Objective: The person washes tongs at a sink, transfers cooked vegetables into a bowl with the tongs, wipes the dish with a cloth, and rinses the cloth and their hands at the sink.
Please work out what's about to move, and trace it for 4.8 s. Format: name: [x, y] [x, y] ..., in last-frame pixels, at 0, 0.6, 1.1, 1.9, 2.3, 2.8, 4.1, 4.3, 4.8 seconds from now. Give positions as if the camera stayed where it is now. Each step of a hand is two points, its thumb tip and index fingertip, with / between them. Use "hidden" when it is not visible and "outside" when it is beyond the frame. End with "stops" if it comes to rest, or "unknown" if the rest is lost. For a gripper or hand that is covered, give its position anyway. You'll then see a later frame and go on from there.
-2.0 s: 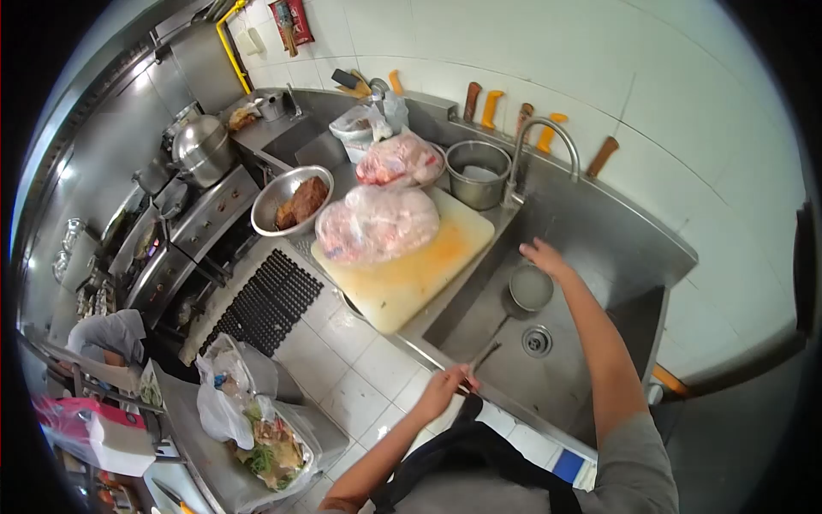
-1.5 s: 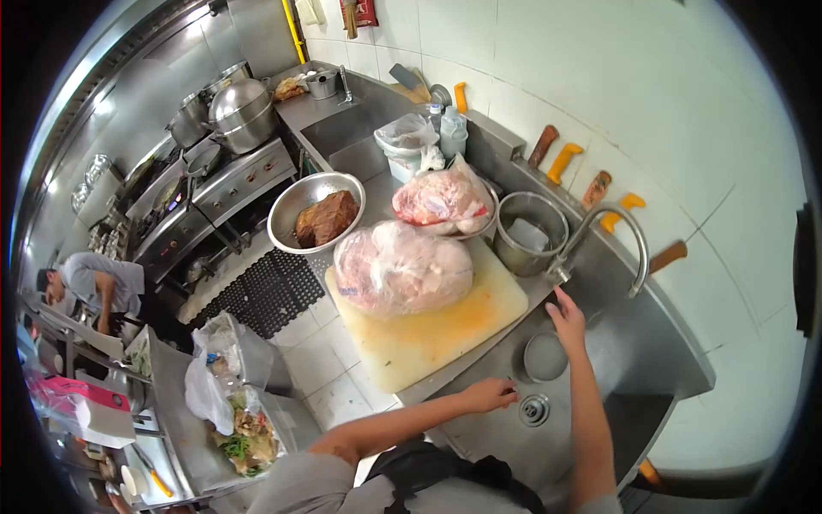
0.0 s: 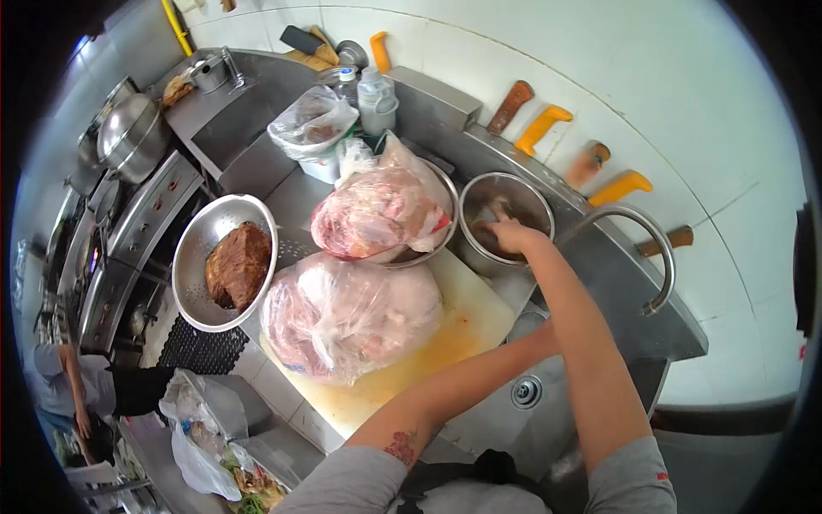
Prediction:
metal tongs: hidden hidden [598, 330] [540, 404] [555, 415] [560, 391] hidden hidden hidden
blue-green scouring sponge: [498, 216] [526, 246] [561, 391] [548, 383] [568, 370] [543, 403] [538, 230] [497, 323] [497, 323]
left hand: [592, 336]/[593, 323] [564, 358]/[555, 353] [600, 323]/[585, 321] [525, 432]/[517, 430] [528, 438]/[521, 440] [531, 403]/[535, 411] [544, 392]/[535, 407] [560, 377]/[547, 382] [568, 321]/[558, 317]
right hand: [503, 242]/[472, 230] [524, 240]/[539, 244] [584, 379]/[579, 369] [555, 371]/[543, 371] [572, 359]/[565, 358] [572, 398]/[553, 396] [547, 245]/[559, 224] [582, 276]/[581, 255] [599, 295]/[600, 303]

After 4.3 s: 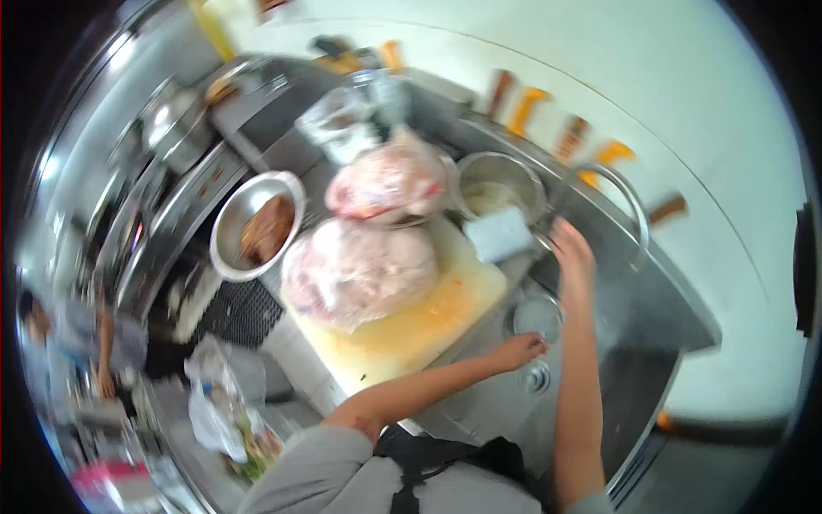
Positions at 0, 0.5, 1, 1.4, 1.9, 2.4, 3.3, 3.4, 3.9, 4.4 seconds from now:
metal tongs: hidden hidden hidden hidden hidden hidden [572, 308] [563, 312] [560, 313] [561, 322]
blue-green scouring sponge: [498, 235] [498, 235] [498, 235] [495, 293] [544, 220] [496, 197] stops
left hand: [549, 345]/[538, 353] [565, 296]/[557, 293] [581, 304]/[579, 305] [581, 301]/[572, 293] [578, 323]/[571, 308] [578, 311]/[577, 305] [551, 345]/[553, 326] [536, 348]/[538, 322] [533, 347]/[526, 330] [537, 339]/[548, 350]
right hand: [561, 237]/[564, 221] [592, 266]/[592, 274] [598, 261]/[592, 251] [514, 298]/[514, 279] [528, 251]/[526, 227] [600, 261]/[591, 255] [595, 291]/[593, 286] [594, 292]/[592, 288] [600, 280]/[594, 271] [593, 295]/[582, 288]

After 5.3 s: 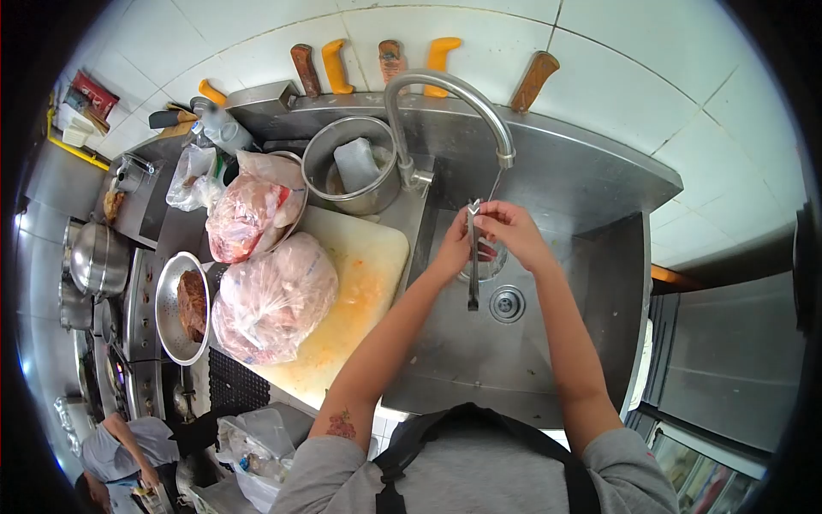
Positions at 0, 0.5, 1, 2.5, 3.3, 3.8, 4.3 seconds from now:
metal tongs: [474, 257] [489, 259] [472, 244] [465, 234] [472, 232] [474, 244] [479, 234]
left hand: [481, 224]/[484, 214] [501, 203]/[496, 210] [485, 182]/[498, 187] [469, 263]/[475, 267] [481, 262]/[482, 265] [464, 257]/[486, 273] [472, 254]/[495, 269]
right hand: [481, 221]/[478, 217] [516, 228]/[503, 223] [496, 199]/[492, 196] [499, 179]/[491, 187] [482, 209]/[471, 198] [493, 196]/[479, 186] [503, 183]/[493, 185]

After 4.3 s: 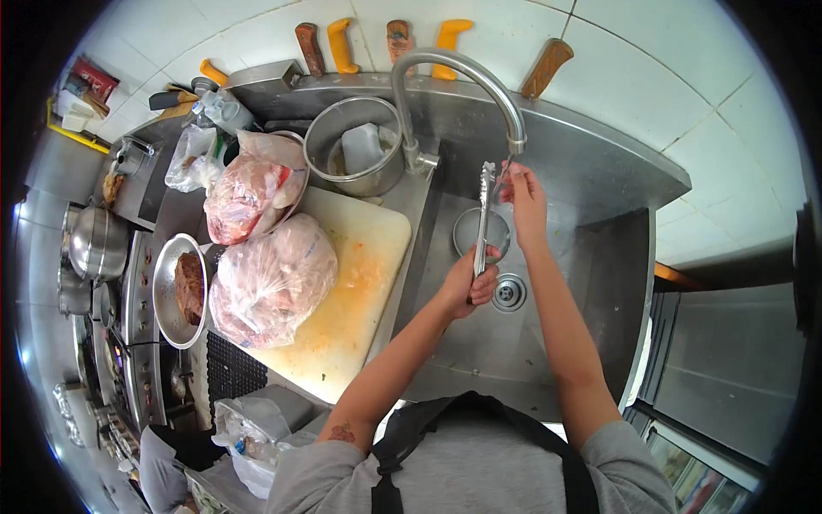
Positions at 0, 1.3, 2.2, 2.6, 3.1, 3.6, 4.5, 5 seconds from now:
metal tongs: [484, 221] [506, 220] [471, 252] [473, 241] [485, 222] [490, 195] [454, 352] [424, 461]
left hand: [477, 241]/[499, 257] [486, 172]/[502, 178] [456, 250]/[483, 270] [461, 232]/[488, 251] [469, 221]/[497, 240] [504, 211]/[503, 203] [432, 369]/[428, 347] [423, 471]/[399, 465]
right hand: [511, 169]/[501, 171] [497, 160]/[490, 167] [485, 189]/[474, 180] [495, 188]/[482, 179] [487, 197]/[484, 181] [493, 178]/[488, 176] [425, 165]/[435, 149] [426, 388]/[412, 359]

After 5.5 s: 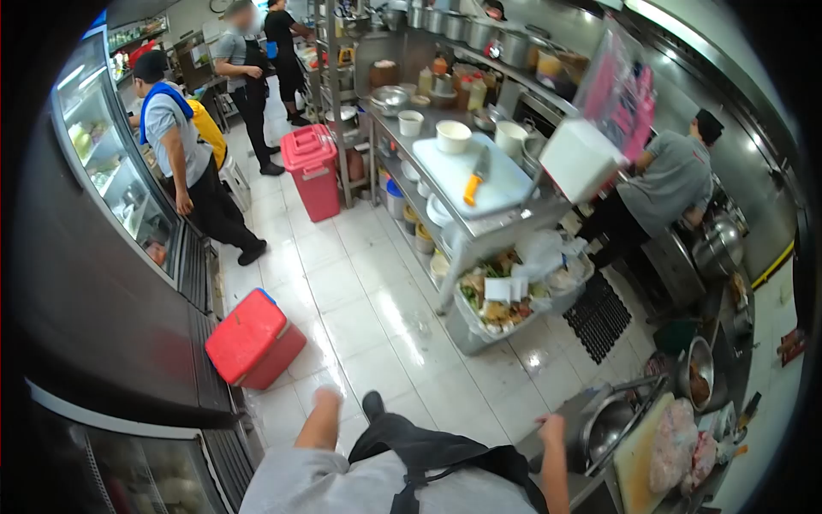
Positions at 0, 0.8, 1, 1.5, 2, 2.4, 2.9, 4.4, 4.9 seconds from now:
metal tongs: [480, 415] [331, 264] [319, 241] [288, 265] [259, 289] [283, 249] [271, 225] [251, 162] [254, 135]
left hand: [338, 400]/[333, 397] [329, 269]/[336, 285] [319, 251]/[325, 262] [271, 361]/[274, 364] [243, 377]/[248, 374] [248, 354]/[255, 352] [246, 283]/[250, 285] [210, 204]/[212, 208] [223, 162]/[225, 165]
right hand: [546, 423]/[540, 419] [344, 261]/[353, 279] [311, 248]/[313, 261] [360, 272]/[373, 271] [264, 290]/[268, 292] [285, 254]/[287, 249] [274, 230]/[277, 221] [248, 164]/[254, 168] [252, 135]/[256, 139]

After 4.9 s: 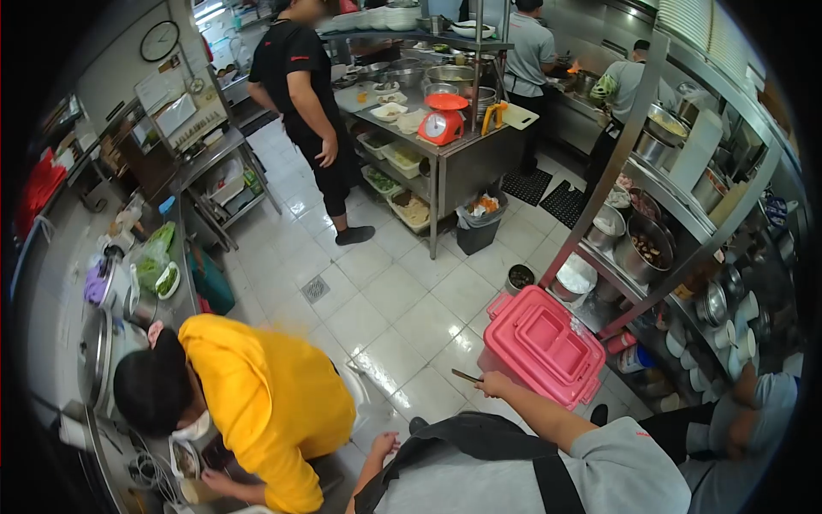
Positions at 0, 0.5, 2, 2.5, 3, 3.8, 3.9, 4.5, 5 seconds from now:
metal tongs: [470, 378] [463, 336] [362, 230] [286, 207] [149, 237] [119, 297] [124, 299] [118, 286] [122, 293]
left hand: [394, 432]/[400, 435] [375, 367]/[379, 364] [287, 293]/[291, 299] [252, 273]/[256, 278] [208, 242]/[209, 243] [137, 259]/[134, 260] [135, 270]/[130, 271] [135, 289]/[135, 288] [138, 292]/[137, 290]
right hand: [473, 387]/[480, 386] [460, 337]/[474, 340] [359, 229]/[368, 232] [285, 205]/[293, 208] [150, 218]/[147, 221] [115, 278]/[113, 278] [124, 274]/[121, 277] [111, 259]/[111, 260] [92, 270]/[90, 272]

